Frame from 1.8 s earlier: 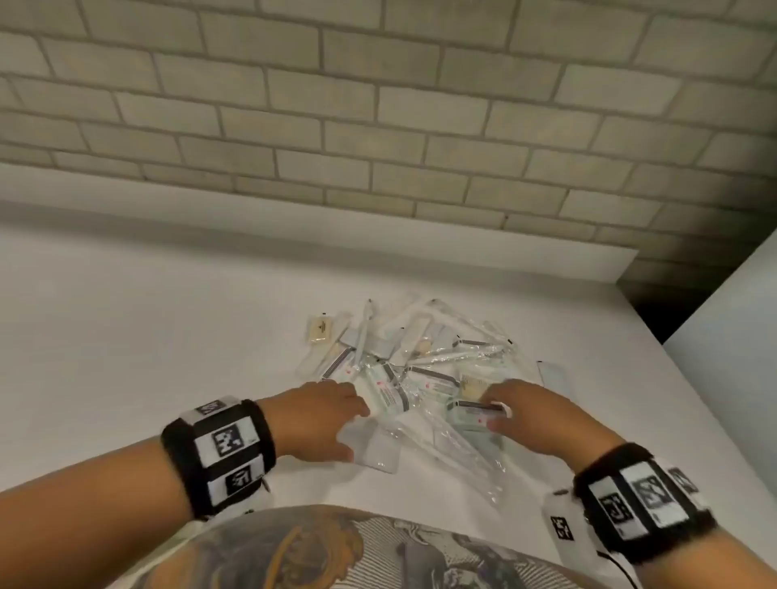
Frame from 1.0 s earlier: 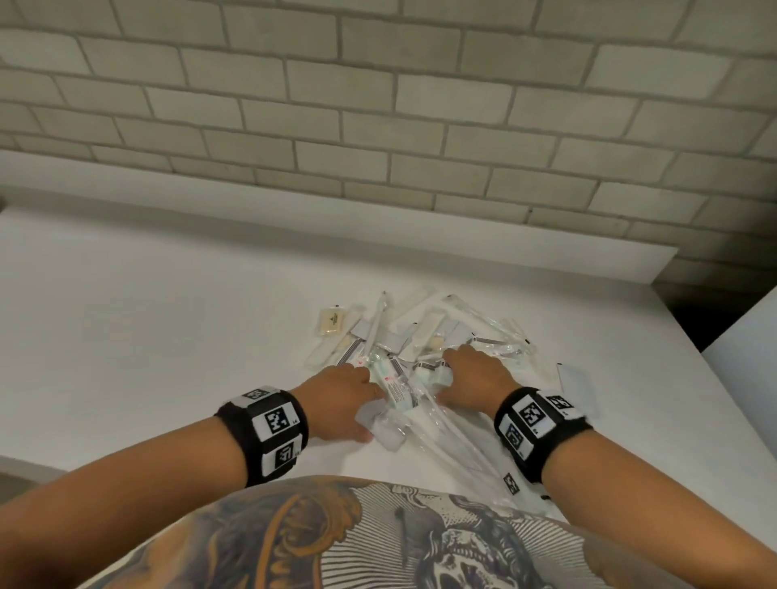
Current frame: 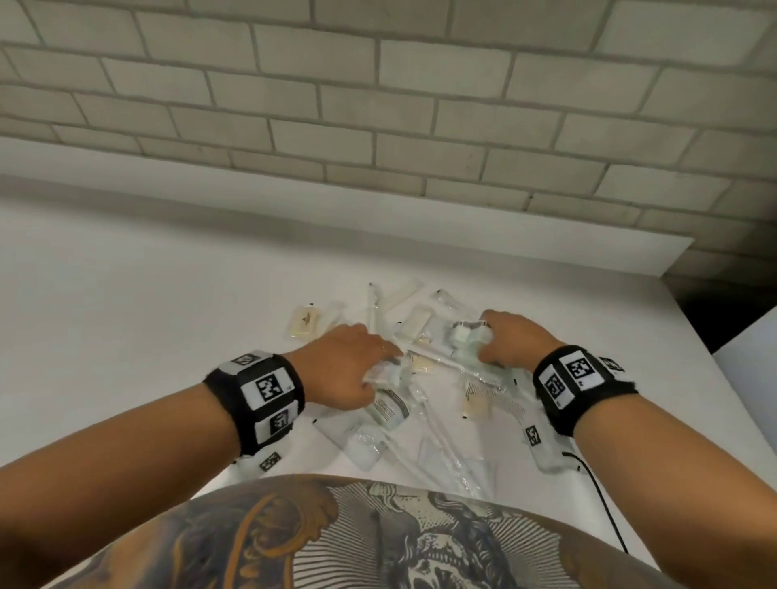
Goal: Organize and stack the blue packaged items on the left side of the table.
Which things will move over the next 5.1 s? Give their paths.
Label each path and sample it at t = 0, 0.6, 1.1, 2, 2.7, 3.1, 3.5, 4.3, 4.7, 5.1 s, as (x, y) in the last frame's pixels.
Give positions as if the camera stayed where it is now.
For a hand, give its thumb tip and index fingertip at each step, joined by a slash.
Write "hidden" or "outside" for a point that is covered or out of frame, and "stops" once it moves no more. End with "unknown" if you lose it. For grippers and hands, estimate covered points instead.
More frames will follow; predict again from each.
blue and white packet: (386, 376) (362, 334) (206, 341) (218, 356) (247, 390) (221, 382) (221, 401) (225, 383) (217, 383) (217, 383)
blue and white packet: (469, 335) (462, 297) (228, 326) (206, 313) (232, 351) (247, 376) (246, 375) (223, 356) stops
blue and white packet: hidden hidden hidden hidden (327, 326) (309, 348) (286, 359) (244, 334) stops
blue and white packet: hidden hidden hidden hidden hidden (289, 316) (289, 316) (309, 321) (247, 333) (256, 307)
left hand: (374, 385)/(403, 351) (371, 362)/(381, 299) (204, 360)/(202, 320) (205, 372)/(215, 346) (251, 368)/(262, 316) (220, 363)/(262, 343) (227, 386)/(262, 333) (208, 403)/(252, 320) (217, 380)/(240, 333) (218, 379)/(240, 330)
right hand: (483, 350)/(479, 329) (460, 322)/(472, 298) (260, 347)/(269, 323) (244, 320)/(232, 312) (342, 355)/(342, 300) (306, 340)/(323, 336) (253, 390)/(312, 354) (318, 356)/(339, 314) (262, 336)/(276, 328) (285, 302)/(280, 301)

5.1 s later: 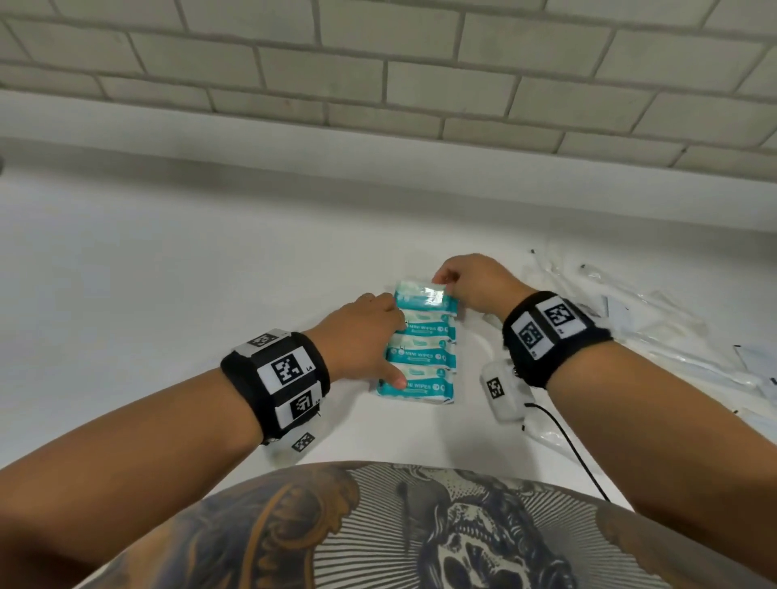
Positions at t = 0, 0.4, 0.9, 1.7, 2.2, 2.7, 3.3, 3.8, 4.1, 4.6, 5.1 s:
blue and white packet: (418, 387) (418, 387) (418, 387) (418, 387) (419, 394) (430, 333) (423, 248) (409, 251) stops
blue and white packet: (421, 357) (421, 357) (421, 357) (421, 357) (435, 362) (434, 309) (423, 233) (411, 236) (410, 234) (412, 229) (416, 230)
blue and white packet: (426, 328) (426, 328) (426, 328) (426, 328) (444, 338) (433, 286) (423, 216) (415, 217) stops
blue and white packet: (425, 298) (437, 310) (437, 308) (437, 308) (435, 302) (411, 262) (411, 199) stops
blue and white packet: hidden (506, 312) (490, 349) (421, 285) (417, 283) (409, 244) (416, 183) (417, 182) (416, 184) stops
left hand: (410, 384)/(404, 324) (431, 376)/(431, 300) (433, 375)/(433, 303) (433, 375)/(432, 304) (439, 404)/(444, 306) (422, 340)/(431, 279) (418, 256)/(418, 220) (393, 129)/(384, 177) (393, 136)/(422, 185) (384, 161)/(416, 194) (411, 220)/(410, 215)
right hand: (448, 290)/(437, 287) (499, 339)/(504, 299) (500, 316)/(501, 326) (447, 281)/(429, 271) (432, 335)/(424, 282) (435, 303)/(420, 260) (427, 214)/(421, 204) (448, 174)/(439, 187) (442, 176)/(417, 188) (451, 184)/(432, 198) (414, 236)/(418, 215)

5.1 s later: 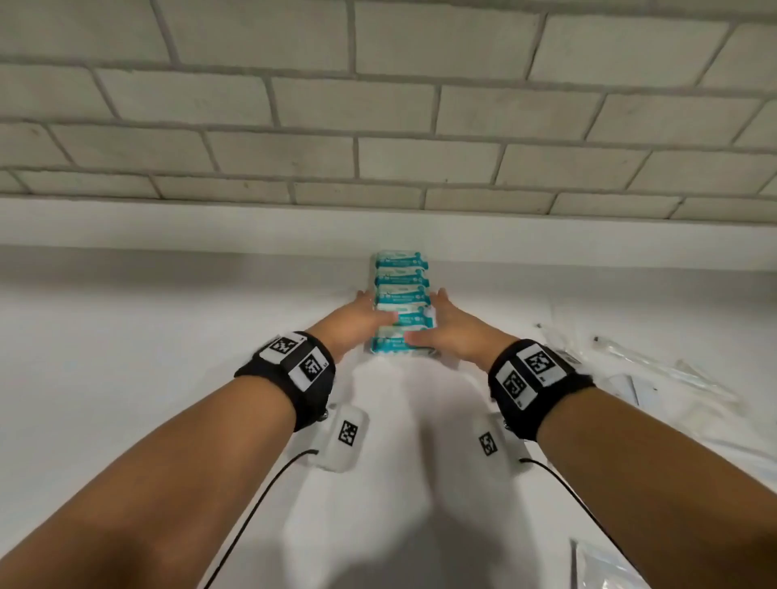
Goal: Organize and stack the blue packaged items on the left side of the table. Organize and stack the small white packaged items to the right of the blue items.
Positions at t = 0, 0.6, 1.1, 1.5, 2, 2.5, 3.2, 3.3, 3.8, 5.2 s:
bunch of small white sachets: hidden hidden hidden hidden hidden (629, 459) (653, 465) (674, 464) outside outside
small white sachet: outside outside outside outside outside outside outside outside outside (708, 534)
white comb in clear wrapper: hidden hidden hidden hidden hidden hidden (518, 382) (521, 383) (583, 385) (520, 405)
toothbrush in clear wrapper: hidden hidden hidden hidden (595, 398) (593, 392) (583, 396) (591, 394) hidden (710, 454)
left hand: (403, 316)/(400, 302) (403, 351)/(395, 292) (394, 346)/(396, 292) (457, 381)/(446, 325) (553, 472)/(582, 445) (574, 453)/(549, 413) (558, 462)/(520, 411) (557, 456)/(526, 416) (647, 402)/(574, 406) (714, 562)/(683, 543)
right hand: (409, 334)/(409, 302) (414, 362)/(419, 289) (411, 353)/(401, 296) (574, 369)/(563, 346) (725, 511)/(676, 482) (662, 465)/(625, 437) (675, 459)/(676, 455) (702, 457)/(690, 457) outside outside/(768, 568)

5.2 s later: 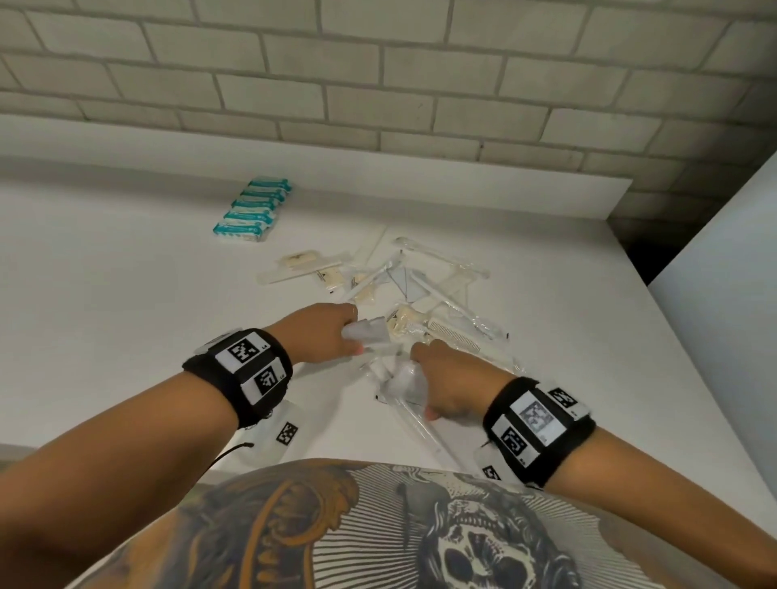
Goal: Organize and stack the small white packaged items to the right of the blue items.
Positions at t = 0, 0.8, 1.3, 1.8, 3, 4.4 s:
bunch of small white sachets: (406, 381) (380, 257) (322, 252) (294, 234) (278, 223) (326, 229)
small white sachet: (365, 330) (349, 291) hidden hidden hidden hidden
left hand: (364, 347)/(347, 334) (348, 246)/(372, 253) (329, 258)/(345, 245) (309, 244)/(328, 227) (281, 217)/(286, 211) (326, 241)/(327, 228)
right hand: (431, 416)/(413, 363) (395, 255)/(403, 239) (315, 239)/(341, 255) (345, 226)/(314, 206) (334, 254)/(296, 235) (329, 208)/(356, 203)

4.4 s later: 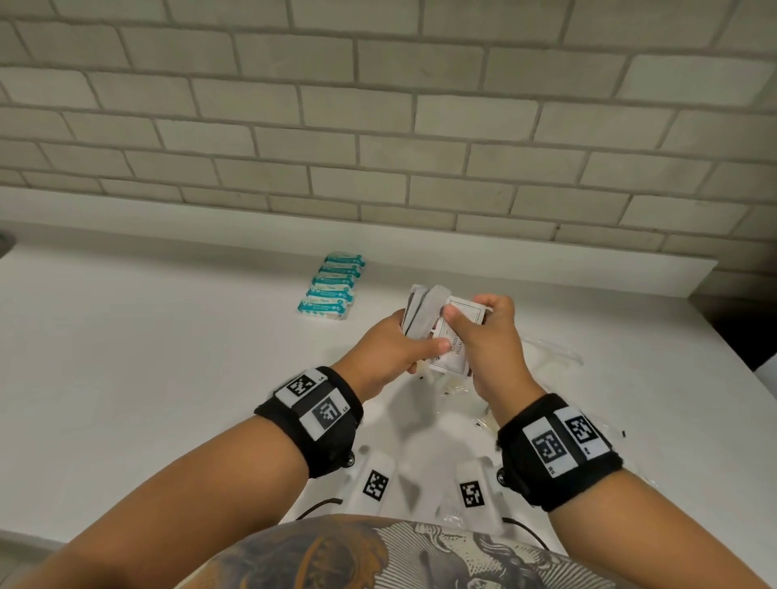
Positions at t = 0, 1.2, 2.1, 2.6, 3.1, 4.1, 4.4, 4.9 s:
bunch of small white sachets: (442, 325) (488, 337) (462, 313) (481, 352) (455, 319) (469, 311) (446, 316) (420, 312)
left hand: (447, 341)/(441, 324) (393, 311)/(392, 291) (409, 300)/(430, 329) (398, 319)/(387, 305) (414, 319)/(419, 302) (405, 323)/(406, 314) (397, 328)/(399, 326) (411, 286)/(436, 291)
right hand: (446, 306)/(470, 299) (463, 333)/(464, 336) (435, 319)/(438, 296) (459, 359)/(459, 339) (438, 311)/(437, 295) (450, 298)/(462, 284) (430, 324)/(438, 304) (406, 282)/(409, 280)

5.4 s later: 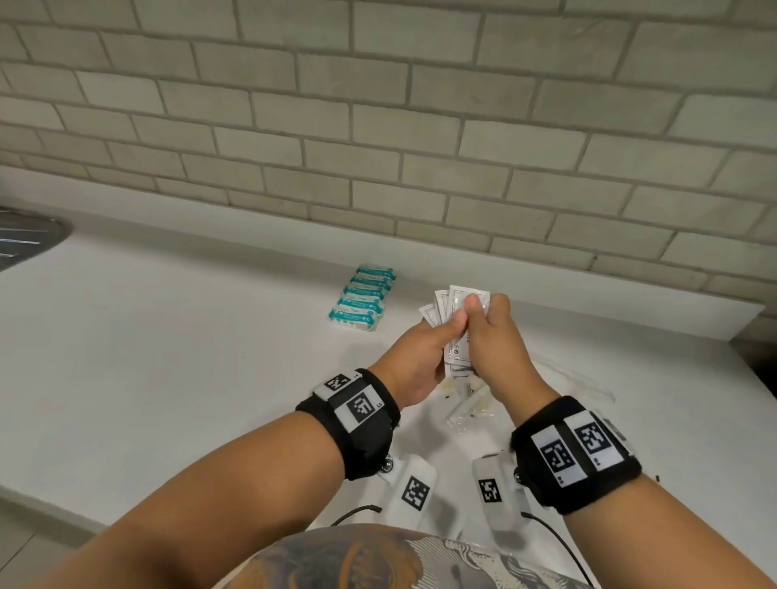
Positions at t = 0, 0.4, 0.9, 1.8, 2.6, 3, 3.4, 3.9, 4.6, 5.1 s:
bunch of small white sachets: (459, 325) (451, 347) (438, 342) (425, 310) (434, 304) (437, 307) (434, 302) (433, 284) stops
left hand: (461, 315)/(479, 312) (458, 325)/(472, 315) (457, 340)/(475, 333) (433, 300)/(444, 294) (424, 288)/(411, 290) (427, 308)/(412, 287) (418, 310)/(418, 283) (416, 284)/(418, 270) (423, 283)/(415, 270) (413, 272)/(417, 274)
right hand: (471, 294)/(470, 306) (458, 320)/(462, 321) (427, 393)/(428, 268) (426, 333)/(450, 268) (436, 296)/(445, 310) (447, 305)/(456, 314) (444, 318)/(450, 299) (441, 291)/(432, 281) (435, 292)/(434, 282) (446, 280)/(434, 276)

